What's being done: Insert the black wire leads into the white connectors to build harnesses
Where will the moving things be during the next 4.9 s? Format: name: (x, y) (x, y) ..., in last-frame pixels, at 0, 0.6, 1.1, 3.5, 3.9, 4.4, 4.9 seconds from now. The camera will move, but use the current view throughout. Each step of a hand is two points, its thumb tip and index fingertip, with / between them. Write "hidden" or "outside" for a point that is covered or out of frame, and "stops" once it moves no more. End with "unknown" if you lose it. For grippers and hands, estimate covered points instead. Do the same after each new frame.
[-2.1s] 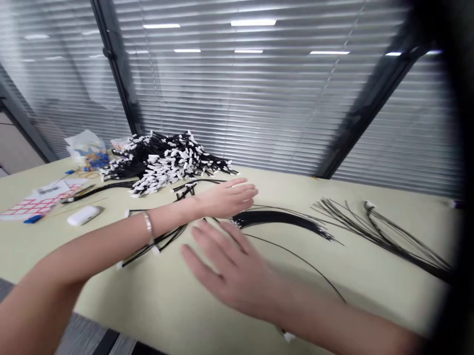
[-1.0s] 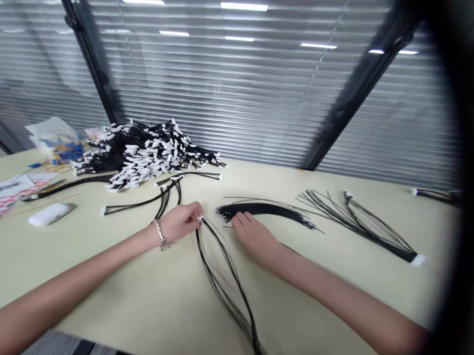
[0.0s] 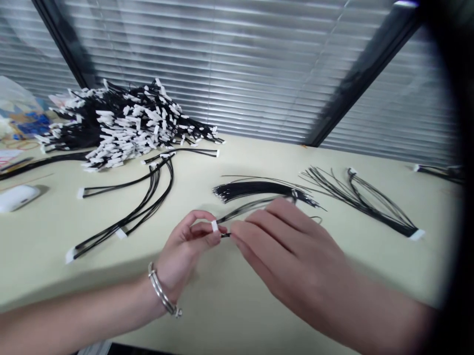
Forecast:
black wire harness with white connectors: (252, 207) (269, 227) (263, 238) (272, 254) (261, 236) stops
single black wire lead: (228, 234) (264, 247) (240, 261) hidden (261, 236) stops
single black wire lead: (270, 178) (270, 178) (270, 178) (270, 178) (270, 178) (232, 175) (234, 160)
left hand: (222, 234)/(214, 219) (227, 252)/(226, 239) (228, 265)/(224, 250) (227, 250)/(222, 242) stops
right hand: (252, 242)/(234, 241) (250, 247)/(244, 251) (253, 261)/(243, 264) (206, 195)/(187, 200) (234, 175)/(233, 168) (235, 180)/(233, 175) (239, 160)/(236, 158)

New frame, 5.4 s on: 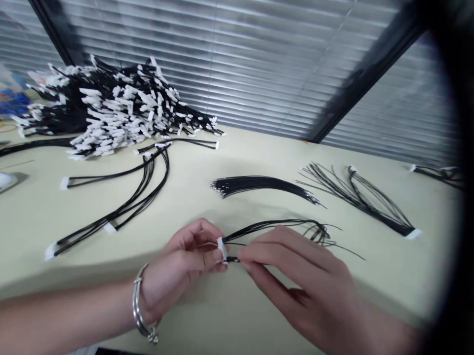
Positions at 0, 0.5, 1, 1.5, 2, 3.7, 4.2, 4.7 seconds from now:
black wire harness with white connectors: (273, 226) (270, 245) (268, 243) (267, 243) (269, 248) (269, 265) (266, 257) (264, 256)
single black wire lead: (236, 258) (267, 263) (244, 262) (244, 259) (262, 266) hidden hidden (248, 272)
left hand: (226, 256)/(219, 243) (228, 268)/(223, 254) (229, 268)/(223, 253) (228, 267)/(223, 252) (226, 268)/(225, 251) (228, 284)/(229, 263) (226, 272)/(228, 251) (226, 273)/(227, 252)
right hand: (249, 263)/(239, 264) (262, 262)/(257, 273) (257, 268)/(252, 271) (260, 269)/(256, 279) (278, 286)/(255, 292) (262, 298)/(238, 289) unknown

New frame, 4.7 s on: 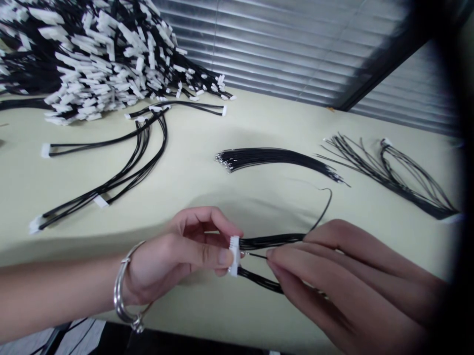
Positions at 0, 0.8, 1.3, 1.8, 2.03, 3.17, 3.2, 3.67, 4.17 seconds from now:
black wire harness with white connectors: (287, 243) (291, 243) (289, 241) (288, 246) (288, 247) (293, 252) (293, 252) (290, 250) (288, 249)
single black wire lead: (261, 256) (255, 257) (250, 253) (284, 253) (282, 252) (255, 261) (255, 261) (250, 258) hidden
left hand: (235, 261)/(237, 234) (235, 261)/(238, 238) (236, 257)/(237, 235) (237, 266)/(238, 240) (236, 262)/(238, 239) (235, 264)/(238, 240) (235, 264)/(238, 240) (236, 264)/(239, 241) (240, 239)/(246, 222)
right hand: (283, 262)/(270, 264) (304, 292)/(259, 281) (294, 277)/(262, 261) (298, 282)/(260, 263) (297, 286)/(257, 266) (288, 290)/(265, 269) (288, 289)/(265, 267) (265, 316)/(252, 284) (279, 221)/(267, 227)

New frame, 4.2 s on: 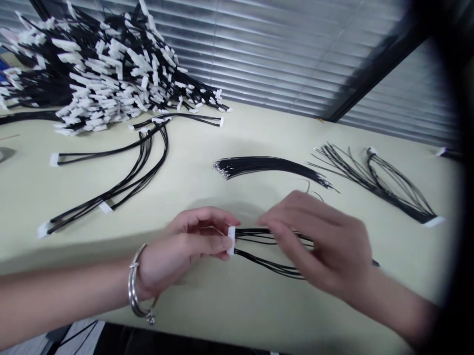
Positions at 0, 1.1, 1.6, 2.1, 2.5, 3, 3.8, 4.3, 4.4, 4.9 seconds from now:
black wire harness with white connectors: (278, 248) (284, 238) (276, 224) (276, 225) (275, 230) (277, 259) (259, 245) (263, 243) (263, 242) (282, 252)
single black wire lead: hidden (285, 144) (251, 247) (250, 248) (246, 253) (244, 258) (246, 257) (247, 255) (246, 256) hidden
left hand: (235, 240)/(241, 225) (239, 242)/(230, 231) (234, 247)/(227, 230) (234, 248)/(227, 231) (237, 255)/(230, 236) (232, 261)/(228, 240) (230, 260)/(228, 239) (234, 259)/(229, 239) (235, 258)/(229, 238) (239, 252)/(230, 237)
right hand: (269, 223)/(259, 229) (272, 148)/(262, 149) (283, 257)/(259, 257) (282, 271)/(264, 267) (275, 275)/(258, 266) (263, 265)/(254, 266) (275, 264)/(252, 262) (274, 265)/(260, 275) (279, 266)/(260, 278) (254, 244)/(255, 257)

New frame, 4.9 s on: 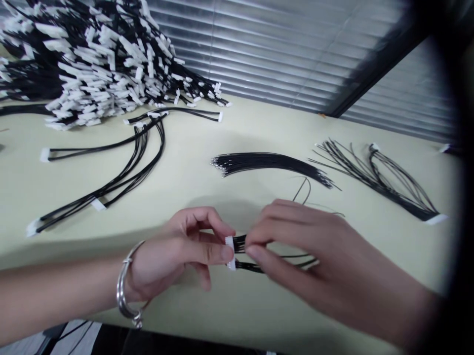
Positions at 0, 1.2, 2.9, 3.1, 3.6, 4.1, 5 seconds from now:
black wire harness with white connectors: (281, 252) (252, 226) (277, 230) (279, 229) (282, 235) (285, 243) (283, 247)
small bunch of black wire leads: hidden (281, 250) (243, 256) (243, 256) (242, 263) (240, 266) (311, 253)
left hand: (237, 252)/(228, 236) (230, 241)/(223, 225) (220, 250)/(219, 227) (220, 250)/(219, 228) (223, 256)/(219, 232) (224, 258)/(222, 237) (226, 266)/(224, 244)
right hand: (253, 243)/(253, 257) (274, 244)/(257, 259) (276, 285)/(253, 265) (274, 291)/(249, 270) (277, 292)/(248, 273) (273, 319)/(249, 282) (265, 314)/(244, 278)

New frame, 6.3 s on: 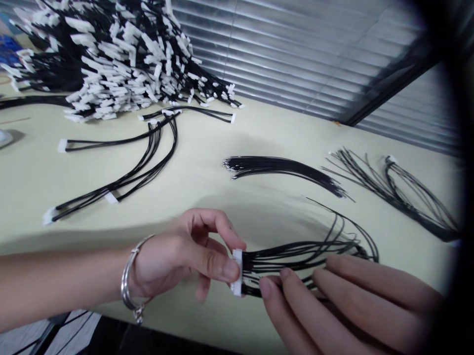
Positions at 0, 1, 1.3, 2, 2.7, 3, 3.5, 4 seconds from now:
black wire harness with white connectors: (298, 258) (302, 260) (302, 259) (296, 251) (287, 247) (293, 240) stops
small bunch of black wire leads: (255, 281) (300, 280) (294, 280) (257, 271) (260, 265) (261, 263) (258, 266) (257, 260)
left hand: (239, 270)/(234, 245) (239, 269)/(235, 246) (240, 271)/(236, 248) (240, 265)/(237, 242) (239, 254)/(235, 233) stops
right hand: (283, 298)/(261, 301) (275, 295)/(257, 288) (272, 309)/(251, 288) (280, 295)/(260, 312) unknown

